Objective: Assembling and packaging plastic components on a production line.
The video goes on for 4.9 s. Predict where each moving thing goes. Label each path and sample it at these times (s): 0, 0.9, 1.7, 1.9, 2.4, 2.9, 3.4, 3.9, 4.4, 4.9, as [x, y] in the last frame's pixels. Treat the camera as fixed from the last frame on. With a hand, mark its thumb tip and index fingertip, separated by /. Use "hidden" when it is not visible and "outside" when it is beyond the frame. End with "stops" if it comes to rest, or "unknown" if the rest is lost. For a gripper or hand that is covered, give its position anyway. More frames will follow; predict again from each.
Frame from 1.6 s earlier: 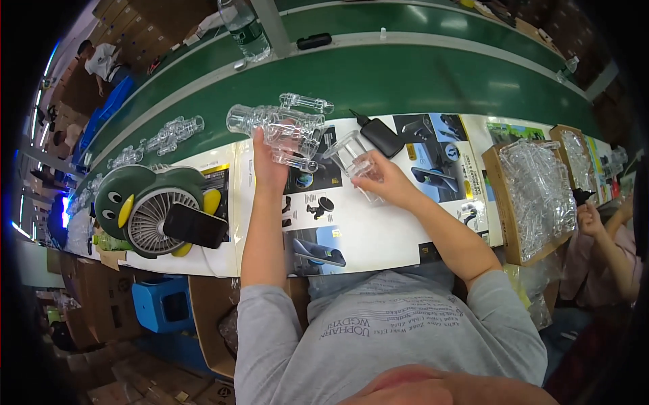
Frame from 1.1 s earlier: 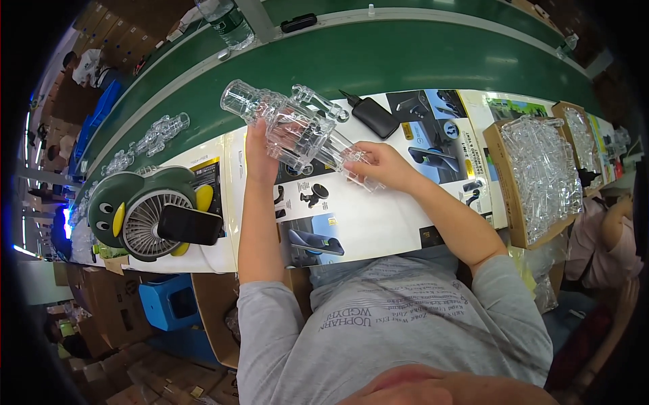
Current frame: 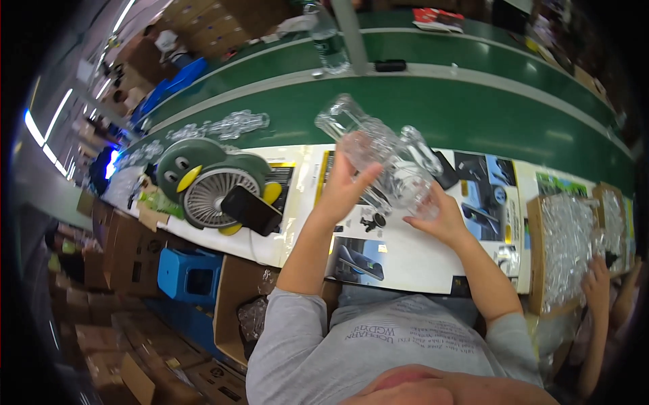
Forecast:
clear plastic body with side tubes: [369, 145] [386, 165] [396, 178] [394, 183] [401, 199] [358, 91] [330, 108] [323, 116] stops
clear plastic flared neck piece: [416, 194] [419, 229] [422, 240] [422, 242] [428, 240] [299, 103] [289, 114] [280, 117] stops
left hand: [377, 163]/[357, 130] [411, 171]/[386, 122] [422, 198]/[411, 140] [422, 206]/[408, 148] [432, 248]/[419, 156] [378, 107]/[390, 79] [351, 112]/[356, 94] [390, 167]/[390, 146] [276, 293]/[282, 293] [304, 306]/[301, 302]
right hand: [408, 221]/[419, 186] [401, 239]/[399, 205] [402, 245]/[400, 217] [401, 247]/[399, 219] [401, 227]/[409, 196] [430, 195]/[437, 170] [431, 194]/[434, 174] [445, 177]/[451, 156] [439, 172]/[448, 151] [444, 177]/[452, 155]

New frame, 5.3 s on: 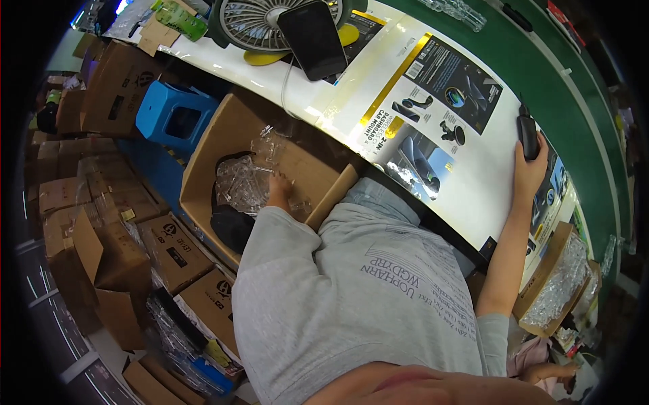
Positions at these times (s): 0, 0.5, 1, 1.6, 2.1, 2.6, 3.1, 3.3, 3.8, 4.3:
clear plastic flared neck piece: hidden [284, 159] [407, 170] [466, 187] [407, 110] [415, 125] [428, 131] [464, 114] [499, 96] [489, 80]
clear plastic bag: hidden [286, 157] [403, 164] [459, 184] [489, 334] [493, 325] [511, 341] [524, 353] [524, 353] hidden
left hand: [289, 185]/[285, 181] [260, 164]/[258, 166] [323, 157]/[325, 143] [429, 161]/[434, 147] [405, 88]/[426, 77] [418, 81]/[433, 68] [429, 101]/[438, 64] [471, 99]/[473, 68] [501, 106]/[505, 81] [498, 96]/[497, 69]
right hand: [521, 142]/[538, 133] [535, 143]/[551, 136] [476, 233]/[479, 156] [495, 232]/[522, 219] [531, 329]/[531, 326] [484, 314]/[490, 314] [522, 354]/[527, 356] [566, 303]/[574, 298] [539, 153]/[527, 130] [538, 139]/[542, 121]

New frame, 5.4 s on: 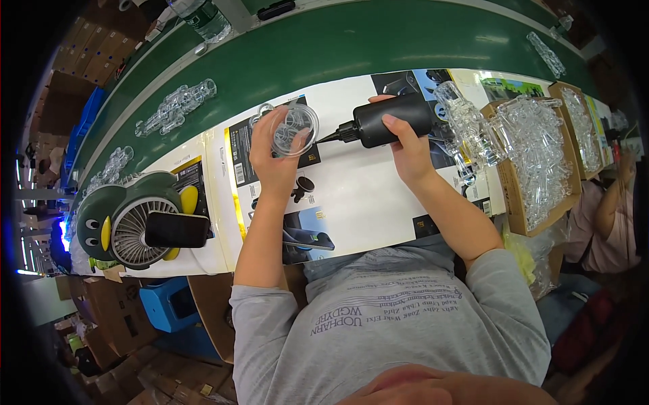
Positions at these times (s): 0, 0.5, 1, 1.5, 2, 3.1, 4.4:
clear plastic flared neck piece: [292, 131] [294, 131] [294, 131] [293, 131] [292, 129] [293, 128] [299, 165]
left hand: [304, 131]/[284, 110] [306, 131]/[287, 110] [305, 132]/[287, 110] [306, 132]/[286, 110] [305, 134]/[283, 115] [281, 133]/[277, 111] [289, 156]/[294, 139]
right hand: [387, 120]/[377, 101] [387, 120]/[376, 102] [389, 119]/[382, 99] [386, 124]/[380, 102] [390, 120]/[385, 99] [397, 110]/[388, 95] [395, 104]/[380, 97]

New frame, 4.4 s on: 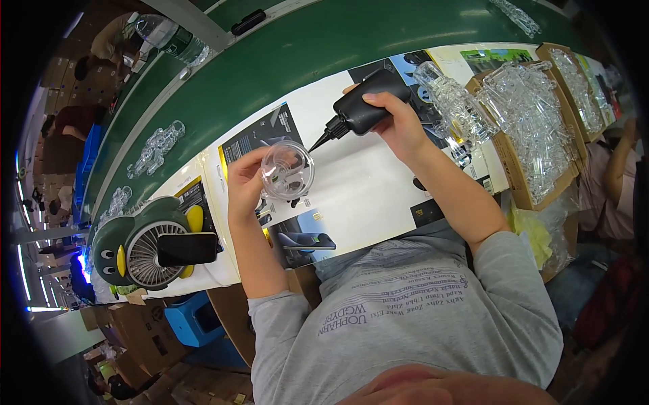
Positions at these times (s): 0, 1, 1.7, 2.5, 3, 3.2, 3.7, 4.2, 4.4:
black glue bottle: [369, 103] [366, 108] [363, 113] [364, 102] [350, 84] stops
clear plastic flared neck piece: [286, 172] [290, 190] [301, 203] [305, 202] [293, 158] [298, 149] [454, 148] [478, 129] [437, 158]
clear plastic body with side tubes: [454, 103] [454, 103] [454, 103] [454, 103] [454, 103] [454, 103] [454, 103] [448, 96] [397, 105]
left hand: [275, 165]/[278, 148] [283, 175]/[298, 169] [299, 189]/[311, 188] [303, 187]/[314, 182] [281, 145]/[276, 142] [281, 152]/[275, 141] [271, 145]/[269, 131] [276, 143]/[284, 133] [294, 140]/[314, 131]
right hand: [368, 95]/[353, 91] [366, 104]/[348, 99] [362, 114]/[350, 104] [364, 102]/[346, 93] [341, 124]/[334, 88] [314, 181]/[302, 129] [431, 169]/[430, 145] [480, 123]/[462, 105] [412, 171]/[412, 136]

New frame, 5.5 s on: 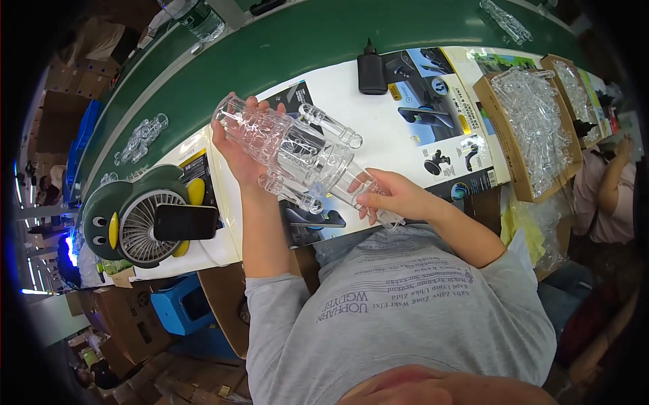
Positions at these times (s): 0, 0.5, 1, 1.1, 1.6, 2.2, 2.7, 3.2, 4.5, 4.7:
clear plastic flared neck piece: [360, 189] [356, 195] [370, 240] [373, 242] hidden hidden hidden hidden [156, 112] [123, 141]
clear plastic body with side tubes: [286, 147] [277, 148] [276, 255] [278, 267] [307, 329] [316, 355] [317, 377] outside [216, 79] [208, 83]
left hand: [212, 121]/[231, 98] [215, 124]/[233, 94] [257, 300]/[219, 189] [279, 315]/[245, 217] [325, 348]/[292, 283] [340, 351]/[305, 282] [343, 347]/[307, 272] [340, 326]/[267, 258] [238, 74]/[235, 50] [255, 73]/[241, 49]
right hand: [359, 200]/[352, 193] [352, 207]/[347, 197] [384, 243]/[373, 201] [384, 247]/[372, 204] [374, 246]/[373, 215] [372, 240]/[377, 210] [373, 238]/[378, 208] [372, 216]/[368, 175] [358, 103]/[350, 96] [358, 102]/[350, 96]

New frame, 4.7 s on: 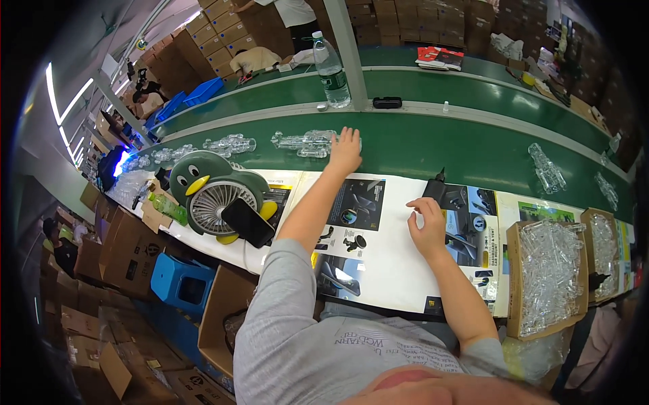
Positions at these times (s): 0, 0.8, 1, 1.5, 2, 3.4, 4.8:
clear plastic body with side tubes: [324, 144] [294, 148] stops
clear plastic flared neck piece: hidden hidden hidden hidden [258, 311] [394, 199] [374, 192]
left hand: [356, 155]/[356, 131] [266, 301]/[269, 305] [287, 326]/[283, 322] [278, 333]/[275, 331] [246, 320]/[249, 315] [378, 190]/[386, 178] [383, 200]/[373, 174]
right hand: [415, 214]/[412, 208] [434, 213]/[433, 206] [427, 212]/[426, 205] [427, 212]/[425, 207] [423, 211]/[421, 204] [401, 233]/[415, 197] [429, 202]/[430, 181]

